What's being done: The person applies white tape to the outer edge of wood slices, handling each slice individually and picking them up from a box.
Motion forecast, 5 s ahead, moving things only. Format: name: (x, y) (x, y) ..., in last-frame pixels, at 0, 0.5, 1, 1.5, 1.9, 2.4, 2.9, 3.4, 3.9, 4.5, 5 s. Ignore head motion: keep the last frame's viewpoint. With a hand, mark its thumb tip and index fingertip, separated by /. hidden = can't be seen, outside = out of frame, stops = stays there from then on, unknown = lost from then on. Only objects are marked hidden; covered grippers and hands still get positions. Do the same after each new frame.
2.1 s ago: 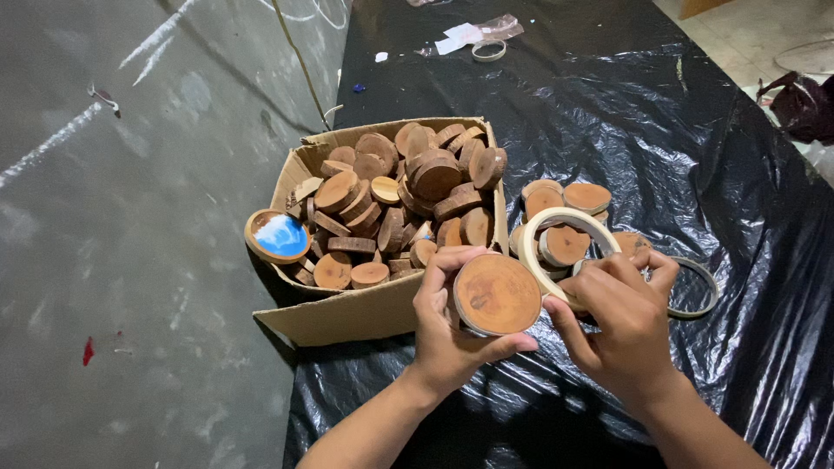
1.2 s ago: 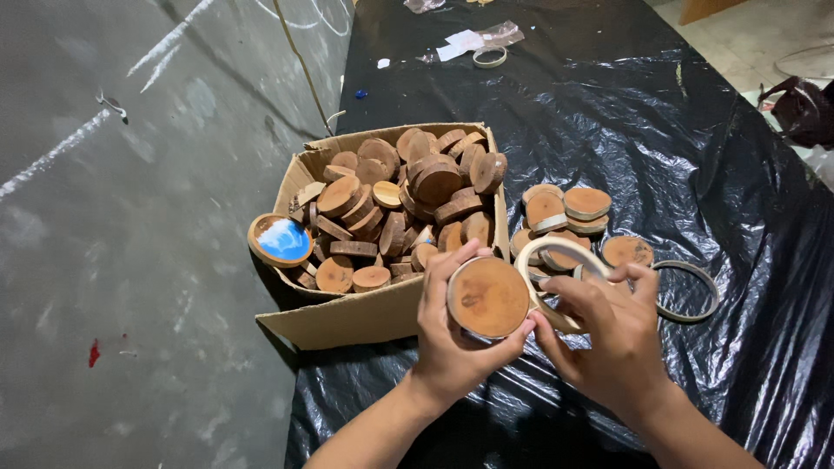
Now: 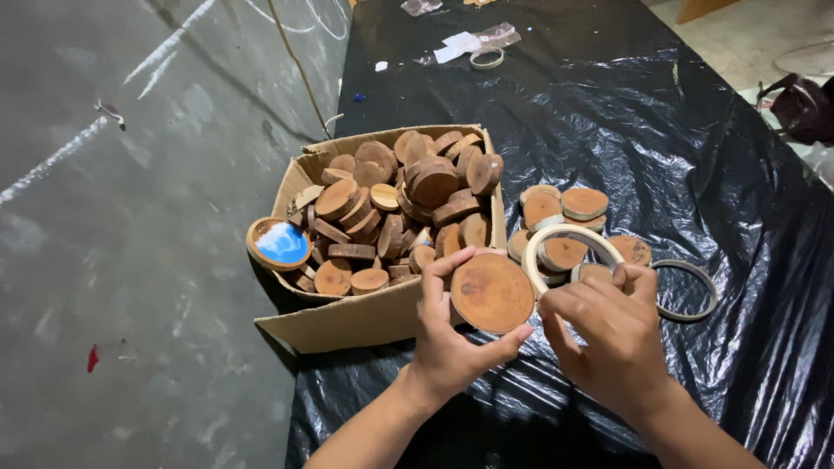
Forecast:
white tape roll: (573, 271) (561, 275) (551, 289) (552, 302) (559, 273) (531, 279) (547, 279) (588, 229) (589, 246) (554, 243) (532, 266)
large round wood slice: (491, 293) (482, 293) (472, 307) (466, 318) (458, 273) (471, 285) (486, 295) (554, 253) (551, 245) (539, 251) (539, 251)
wood slice with dark spots: (421, 258) (421, 258) (421, 258) (421, 258) (421, 258) (421, 258) (421, 258) (414, 256) (407, 255) (411, 224) (435, 293)
left hand: (531, 332)/(474, 254) (520, 317)/(466, 242) (514, 328)/(458, 267) (516, 361)/(454, 275) (467, 295)/(473, 244) (495, 306)/(488, 257) (511, 298)/(504, 261) (421, 249)/(411, 228) (424, 265)/(418, 256) (403, 231)/(402, 210) (432, 283)/(445, 270)
right hand: (544, 303)/(544, 308) (532, 305)/(524, 308) (519, 325)/(515, 329) (523, 341)/(527, 351) (550, 310)/(564, 299) (527, 306)/(542, 289) (524, 311)/(542, 289) (579, 238)/(604, 212) (567, 243)/(593, 220) (549, 264)/(548, 258) (530, 310)/(521, 297)

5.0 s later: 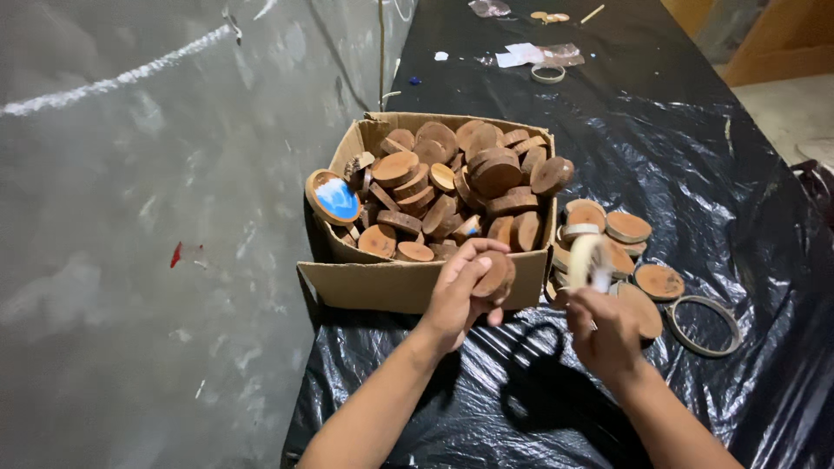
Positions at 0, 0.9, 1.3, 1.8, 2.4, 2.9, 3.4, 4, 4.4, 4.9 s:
white tape roll: (589, 270) (568, 284) (562, 286) (563, 281) (574, 284) (576, 281) (586, 276) stops
wood slice with dark spots: (491, 275) (490, 303) (491, 312) (494, 314) (494, 312) (494, 314) (505, 320) (499, 306) (499, 304) (494, 301)
left hand: (490, 264)/(505, 255) (527, 304)/(502, 285) (524, 311)/(506, 297) (518, 308)/(512, 300) (521, 308)/(511, 297) (520, 310)/(511, 300) (547, 342)/(517, 299) (534, 314)/(509, 292) (535, 312)/(509, 288) (532, 310)/(503, 284)
right hand: (578, 311)/(572, 297) (536, 312)/(551, 284) (533, 321)/(534, 297) (538, 307)/(528, 274) (551, 301)/(538, 303) (544, 300)/(538, 299) (559, 293)/(546, 291) (548, 286)/(546, 273) (547, 288)/(546, 278) (552, 285)/(550, 281)

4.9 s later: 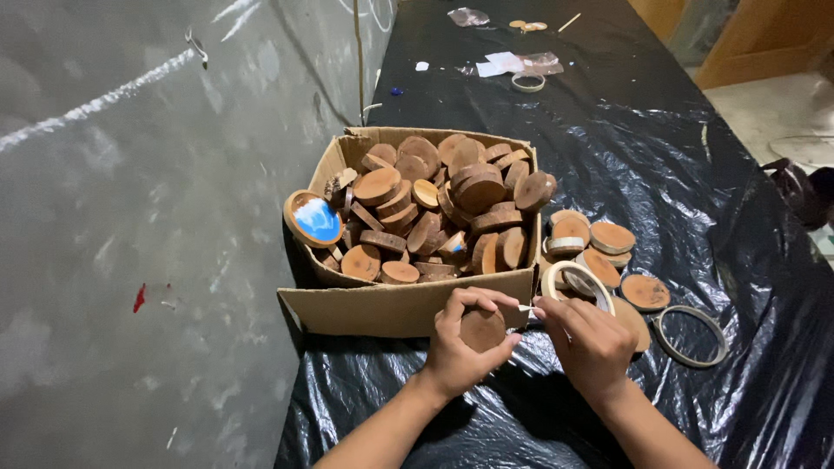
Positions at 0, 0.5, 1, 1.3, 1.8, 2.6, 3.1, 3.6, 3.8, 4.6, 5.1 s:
white tape roll: (577, 296) (579, 291) (586, 290) (591, 285) (562, 264) (587, 249) (627, 255) (610, 265) (612, 265) (618, 265) (620, 265)
wood slice with dark spots: (482, 328) (496, 326) (503, 308) (490, 305) (503, 238) (526, 256) (541, 265) (562, 296) (550, 278) (554, 279) (557, 280)
left hand: (521, 335)/(491, 309) (518, 353)/(496, 298) (501, 328)/(506, 279) (472, 320)/(491, 296) (508, 248)/(504, 223) (497, 256)/(537, 246) (520, 276)/(531, 222) (561, 322)/(566, 255) (544, 303)/(543, 242) (561, 312)/(547, 251) (565, 316)/(550, 255)
right hand: (541, 307)/(539, 303) (581, 311)/(570, 304) (584, 308)/(575, 303) (593, 299)/(582, 297) (610, 248)/(580, 222) (625, 261)/(617, 258) (616, 294)/(599, 305) (607, 303)/(592, 328) (607, 304)/(602, 333) (586, 309)/(585, 311) (589, 311)/(586, 314)

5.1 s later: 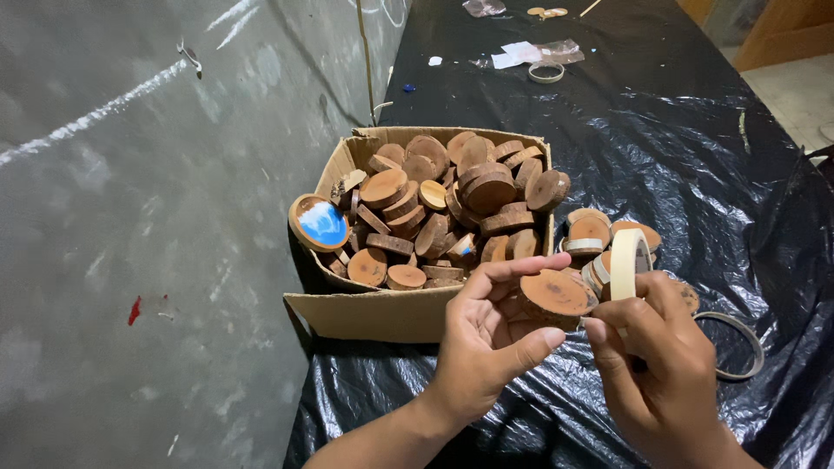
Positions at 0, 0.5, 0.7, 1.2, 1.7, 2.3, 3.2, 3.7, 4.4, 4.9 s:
white tape roll: (629, 276) (617, 272) (615, 275) (612, 284) (609, 288) (617, 301) (610, 312) (611, 312) (623, 314) (633, 298)
wood slice with dark spots: (555, 296) (544, 281) (533, 275) (529, 275) (522, 281) (518, 289) (528, 294) (534, 295) stops
left hand: (562, 337)/(549, 267) (553, 316)/(531, 257) (544, 305)/(525, 246) (554, 308)/(525, 246) (545, 305)/(521, 253) (531, 318)/(517, 260) (542, 323)/(526, 265) (549, 325)/(531, 265) (573, 332)/(533, 258) (551, 330)/(527, 257)
right hand: (594, 326)/(593, 328) (575, 303)/(576, 308) (577, 305)/(564, 307) (563, 306)/(558, 304) (555, 318)/(549, 315) (568, 320)/(550, 297) (575, 333)/(563, 320) (576, 325)/(567, 322) (576, 331)/(570, 315) (587, 324)/(564, 290)

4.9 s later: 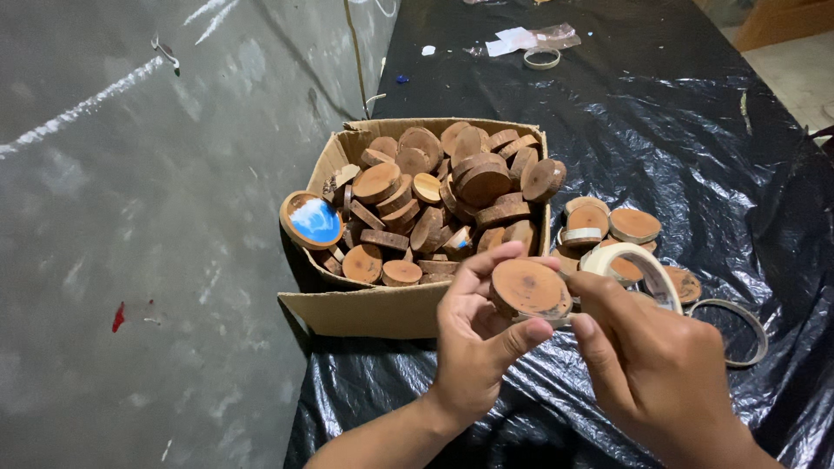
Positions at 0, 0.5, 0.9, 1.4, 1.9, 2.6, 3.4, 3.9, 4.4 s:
white tape roll: (629, 290) (640, 288) (639, 289) (647, 297) (630, 296) (641, 290) (619, 287) (622, 290) (628, 288)
left hand: (545, 327)/(520, 251) (544, 327)/(508, 269) (545, 329)/(512, 274) (563, 339)/(516, 270) (544, 330)/(514, 264) (544, 329)/(517, 267) (536, 336)/(517, 271) (540, 338)/(523, 273) (540, 341)/(509, 275)
right hand: (582, 318)/(559, 283) (585, 315)/(563, 290) (589, 314)/(560, 281) (583, 318)/(565, 282) (572, 335)/(565, 283) (579, 324)/(570, 274) (577, 328)/(561, 263) (577, 329)/(562, 271) (581, 330)/(566, 279)

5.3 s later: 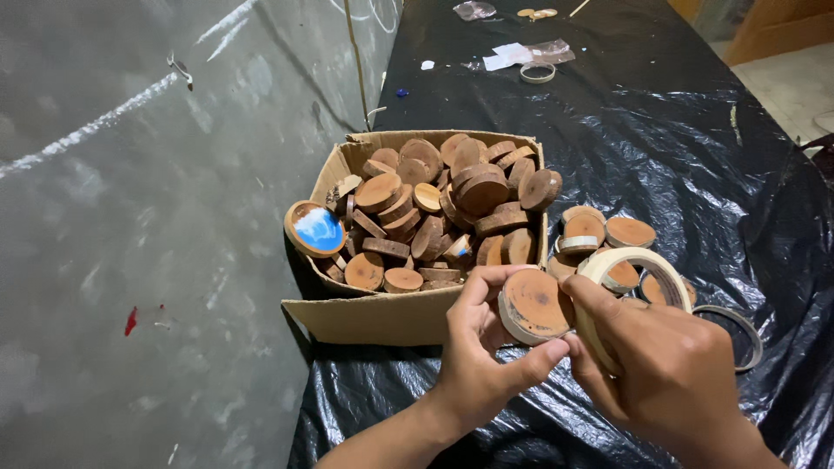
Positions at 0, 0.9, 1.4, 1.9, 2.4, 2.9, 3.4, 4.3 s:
white tape roll: (632, 307) (620, 300) (618, 297) (614, 298) (618, 302) (614, 310) (613, 309) (618, 297)
wood slice with dark spots: (536, 306) (518, 302) (530, 310) (531, 304) (531, 300) (524, 305) stops
left hand: (562, 346)/(531, 279) (535, 338)/(508, 270) (536, 342)/(519, 283) (528, 326)/(519, 280) (559, 337)/(522, 267) (543, 334)/(518, 270) (528, 318)/(517, 264) (518, 326)/(520, 275)
right hand: (576, 332)/(566, 281) (568, 338)/(571, 262) (571, 337)/(557, 280) (567, 330)/(557, 277) (562, 333)/(551, 276) (557, 337)/(547, 293) (552, 333)/(545, 290) (560, 330)/(563, 265)

